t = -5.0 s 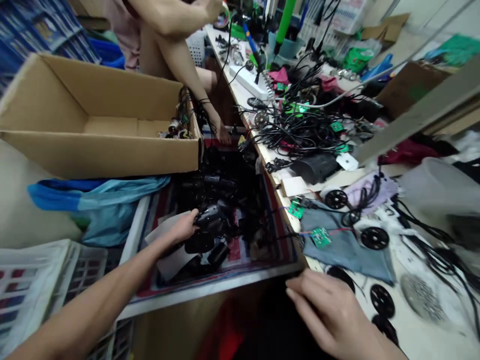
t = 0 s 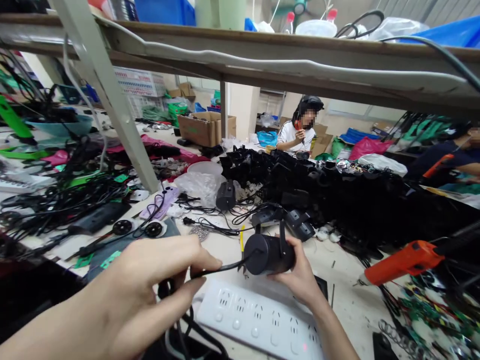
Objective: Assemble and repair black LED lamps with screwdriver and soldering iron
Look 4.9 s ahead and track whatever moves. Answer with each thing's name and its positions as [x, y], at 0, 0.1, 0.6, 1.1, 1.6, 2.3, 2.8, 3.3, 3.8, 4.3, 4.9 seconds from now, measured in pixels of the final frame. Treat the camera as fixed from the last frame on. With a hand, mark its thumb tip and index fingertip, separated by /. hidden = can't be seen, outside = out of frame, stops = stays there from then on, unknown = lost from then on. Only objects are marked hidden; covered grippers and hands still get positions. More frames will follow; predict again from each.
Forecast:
black LED lamp with bracket and power cord: [269, 254] [271, 256] [275, 255] [277, 259] [283, 257] [279, 254] [281, 255] [282, 256] [284, 258] [283, 256] [280, 261]
right hand: [270, 272]/[280, 239] [276, 270]/[280, 242] [283, 266]/[280, 243] [282, 262]/[279, 257] [238, 281]/[241, 270] [245, 278]/[256, 272] [234, 258]/[225, 257] [239, 269]/[232, 267] [243, 264]/[237, 268] [254, 252]/[248, 237] [245, 280]/[231, 273]

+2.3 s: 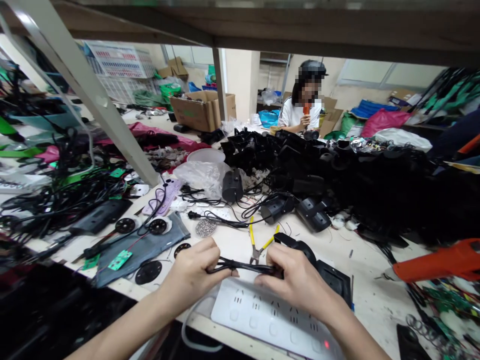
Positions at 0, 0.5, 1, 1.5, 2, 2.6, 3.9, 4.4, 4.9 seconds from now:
black LED lamp with bracket and power cord: [297, 253] [299, 254] [301, 257] [304, 259] [303, 257] [299, 261] [291, 266] [294, 268] [299, 271]
left hand: [229, 261]/[205, 275] [234, 257]/[219, 271] [242, 266]/[220, 277] [241, 272]/[238, 250] [248, 255]/[244, 252] [244, 279]/[237, 287] [241, 270]/[240, 274] [250, 273]/[250, 276] [251, 272]/[248, 279]
right hand: [259, 278]/[272, 273] [246, 259]/[236, 258] [253, 272]/[245, 270] [257, 267]/[250, 270] [268, 253]/[261, 236] [261, 285]/[245, 277] [253, 272]/[240, 291] [255, 283]/[250, 297] [250, 293]/[246, 309]

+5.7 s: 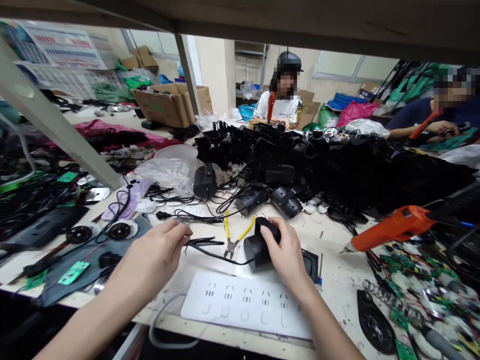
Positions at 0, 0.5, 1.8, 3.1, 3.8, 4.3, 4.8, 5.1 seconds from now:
black LED lamp with bracket and power cord: [260, 248] [265, 252] [269, 249] [269, 253] [271, 255] [266, 257] [252, 255] [251, 255]
orange electric screwdriver: [390, 229] [390, 229] [368, 222] [325, 266] [304, 229] [325, 234] [264, 226] [264, 222]
left hand: [189, 235]/[191, 240] [258, 271]/[257, 251] [267, 260]/[267, 237] [269, 265]/[273, 241] [272, 266]/[274, 241] [266, 274]/[269, 235] [250, 269]/[252, 237] [252, 264]/[253, 243]
right hand: [265, 228]/[266, 222] [281, 233]/[273, 226] [338, 221]/[348, 213] [319, 272]/[285, 253] [326, 257]/[286, 222] [363, 274]/[290, 218] [283, 252]/[255, 220] [281, 246]/[254, 217]

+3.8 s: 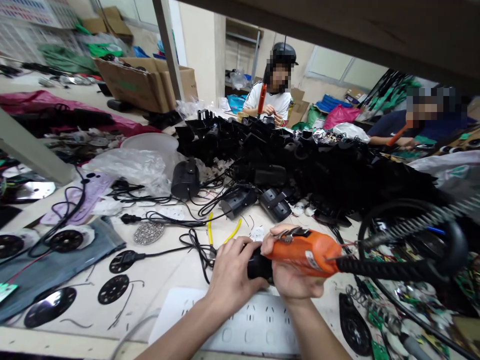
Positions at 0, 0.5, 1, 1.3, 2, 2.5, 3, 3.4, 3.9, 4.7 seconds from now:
black LED lamp with bracket and power cord: [257, 264] [252, 267] [237, 265] [237, 265] [241, 260] [243, 257] [251, 258] [247, 251] stops
orange electric screwdriver: [302, 251] [340, 274] [261, 249] [261, 244] [275, 289] [291, 281] [350, 223] [407, 268] stops
left hand: [258, 276]/[262, 249] [251, 286]/[256, 242] [234, 282]/[238, 244] [237, 276]/[238, 252] [238, 272]/[242, 250] [241, 270]/[239, 253] [236, 284]/[237, 251] [231, 276]/[234, 247] stops
right hand: [327, 285]/[279, 235] [388, 332]/[288, 238] [279, 281]/[244, 235] [277, 276]/[242, 230] [300, 343]/[242, 263] [329, 318]/[263, 257] [362, 226]/[350, 219] [229, 273]/[250, 233] [237, 265]/[253, 230] [235, 266]/[251, 231]

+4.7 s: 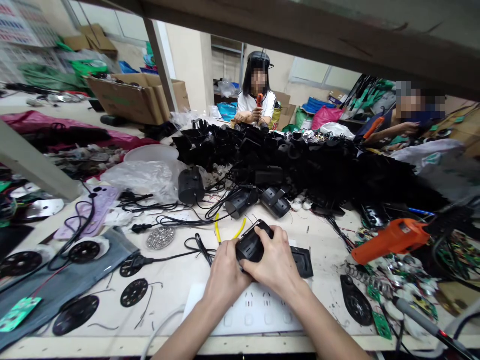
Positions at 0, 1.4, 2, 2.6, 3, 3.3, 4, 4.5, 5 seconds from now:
black LED lamp with bracket and power cord: [253, 244] [257, 247] [257, 247] [255, 244] [253, 244] [252, 242] [224, 222] [200, 160] [225, 212]
curved black lamp cover: [253, 240] [305, 232] stops
left hand: [242, 266]/[242, 244] [242, 263]/[233, 246] [237, 241]/[230, 233] [249, 232]/[248, 237] [246, 235]/[245, 235] [245, 235]/[242, 233] [213, 205]/[229, 209] [172, 136]/[209, 146] [209, 183]/[237, 193]

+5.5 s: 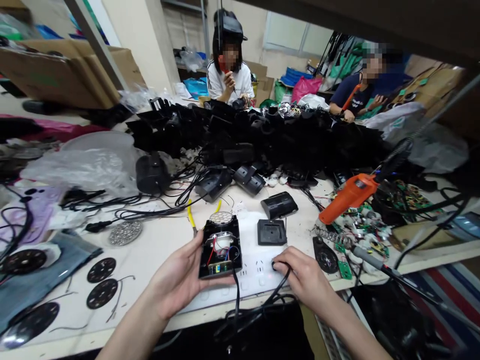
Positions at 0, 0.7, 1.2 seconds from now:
black LED lamp with bracket and power cord: [221, 248] [219, 250] [214, 240]

